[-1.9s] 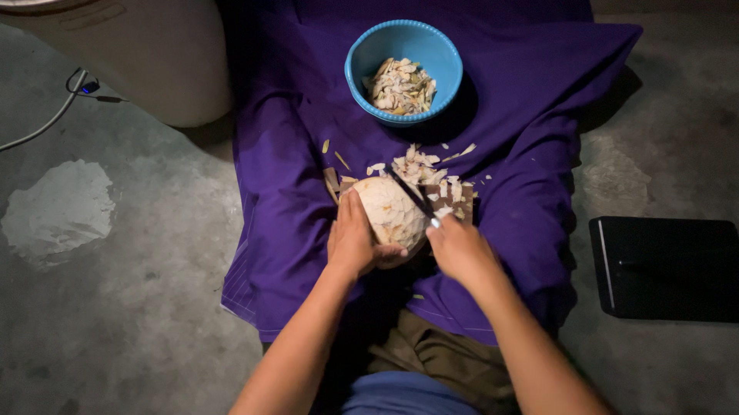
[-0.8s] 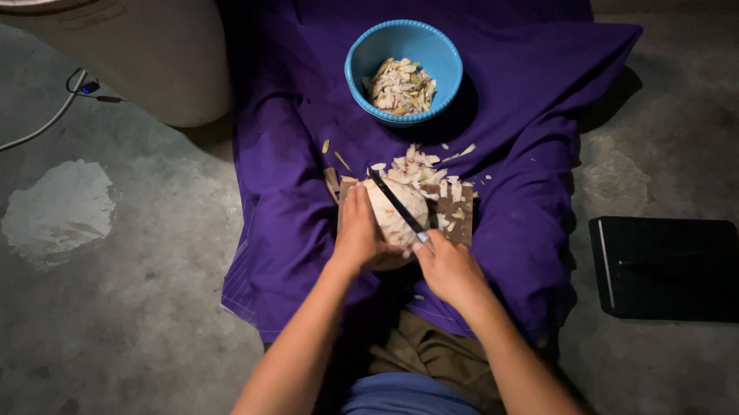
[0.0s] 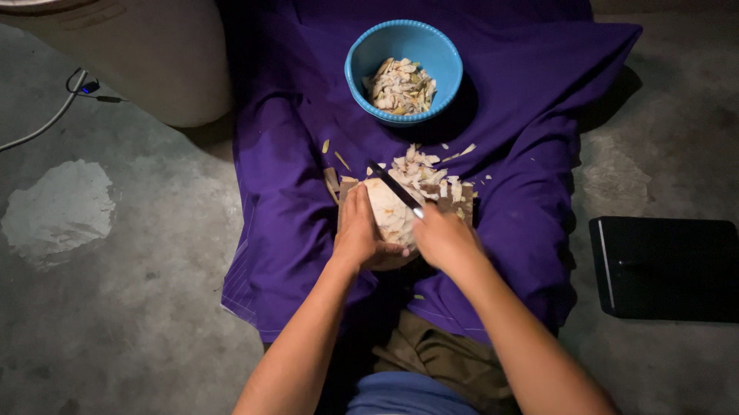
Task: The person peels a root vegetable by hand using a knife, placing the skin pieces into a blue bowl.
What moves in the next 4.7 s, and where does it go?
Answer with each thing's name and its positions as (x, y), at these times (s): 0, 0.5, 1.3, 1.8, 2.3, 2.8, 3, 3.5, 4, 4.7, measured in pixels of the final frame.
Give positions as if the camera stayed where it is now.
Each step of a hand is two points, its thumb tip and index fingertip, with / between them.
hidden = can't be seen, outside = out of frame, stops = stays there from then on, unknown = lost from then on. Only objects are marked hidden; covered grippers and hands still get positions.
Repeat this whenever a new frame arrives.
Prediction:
pale round peeled vegetable: (387, 219) (388, 219) (387, 219) (387, 218) (388, 218) (389, 218) (389, 218) (405, 208) (401, 206) (387, 208)
dark-bladed knife: (410, 203) (420, 209) (408, 202) (416, 205) (427, 213) (434, 217) (433, 206) (453, 193) (441, 184) (405, 221)
left hand: (403, 254)/(358, 183) (404, 253)/(358, 182) (404, 253)/(358, 182) (404, 253)/(357, 182) (404, 254)/(357, 182) (404, 253)/(357, 182) (402, 253)/(360, 181) (431, 241)/(388, 176) (418, 232)/(375, 178) (402, 236)/(345, 178)
right hand: (416, 219)/(425, 224) (428, 226)/(438, 237) (411, 218)/(423, 217) (419, 221)/(429, 227) (430, 232)/(441, 236) (438, 236)/(448, 239) (435, 219)/(444, 227) (444, 222)/(452, 216) (432, 203)/(441, 201) (414, 246)/(423, 234)

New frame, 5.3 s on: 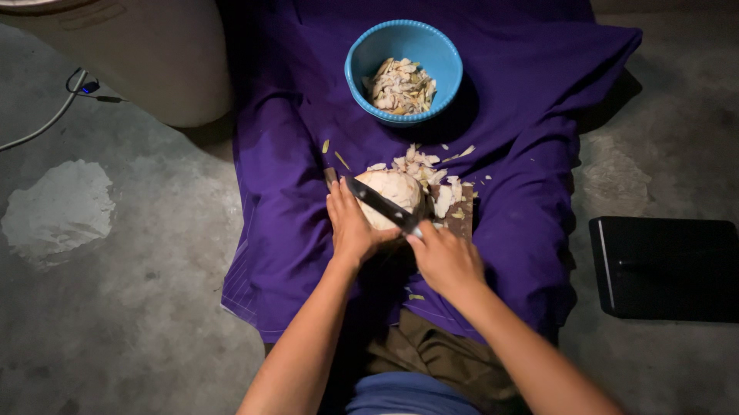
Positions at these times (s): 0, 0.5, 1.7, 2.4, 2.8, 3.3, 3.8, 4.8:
dark-bladed knife: (401, 218) (397, 209) (407, 205) (399, 195) (411, 199) (409, 209) (410, 204) (422, 221)
left hand: (398, 233)/(339, 180) (396, 232)/(340, 180) (399, 234)/(342, 179) (399, 233)/(342, 179) (397, 238)/(344, 179) (398, 239)/(346, 180) (399, 239)/(347, 179) (403, 246)/(355, 183)
right hand: (411, 237)/(424, 234) (408, 227)/(422, 223) (416, 223)/(429, 222) (404, 209)/(419, 204) (417, 213)/(430, 208) (415, 226)/(429, 225) (413, 219)/(425, 217) (425, 244)/(437, 248)

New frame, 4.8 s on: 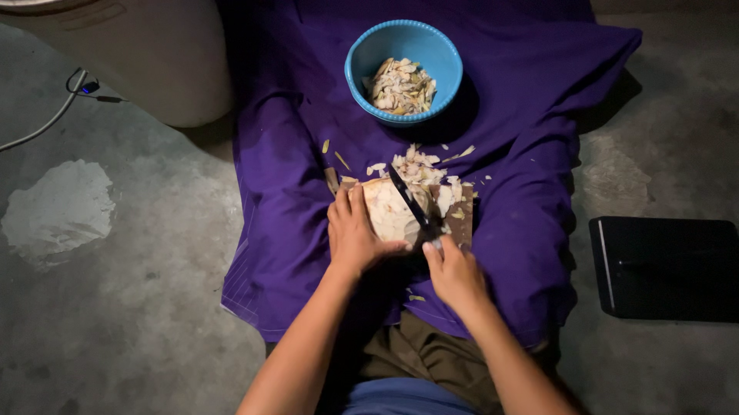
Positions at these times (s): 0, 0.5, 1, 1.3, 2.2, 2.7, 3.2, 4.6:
dark-bladed knife: (423, 221) (415, 239) (404, 223) (409, 225) (418, 224) (423, 226) (421, 212) (428, 227)
right hand: (426, 245)/(437, 248) (419, 264)/(431, 255) (410, 244)/(423, 244) (416, 246)/(428, 244) (427, 249)/(442, 247) (431, 246)/(445, 241) (429, 228)/(442, 231) (433, 241)/(447, 246)

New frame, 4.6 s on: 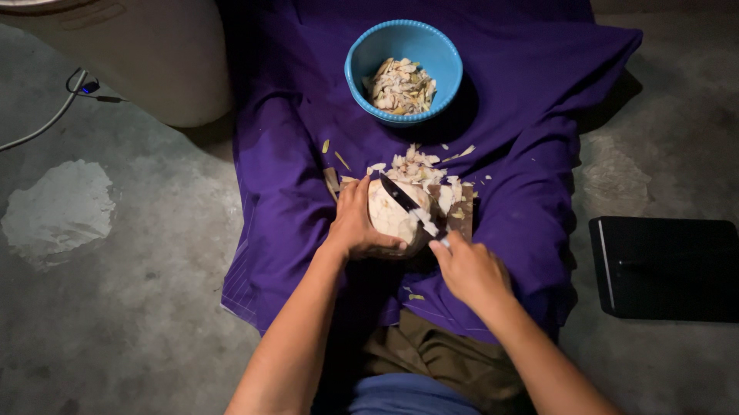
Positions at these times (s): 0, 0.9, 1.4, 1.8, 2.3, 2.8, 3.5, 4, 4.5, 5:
dark-bladed knife: (427, 225) (423, 198) (427, 221) (435, 209) (433, 201) (418, 223) (421, 224) (422, 217) (428, 221) (429, 215)
left hand: (400, 248)/(363, 176) (405, 254)/(375, 176) (381, 314)/(336, 253) (379, 318)/(338, 268) (400, 260)/(358, 227) (425, 244)/(361, 187) stops
right hand: (432, 239)/(446, 244) (419, 204)/(436, 214) (427, 238)/(442, 240) (434, 227)/(447, 235) (432, 228)/(440, 219) (427, 245)/(436, 231) (428, 246)/(447, 244) (430, 237)/(446, 234) (437, 244)/(451, 241) (438, 234)/(452, 232)

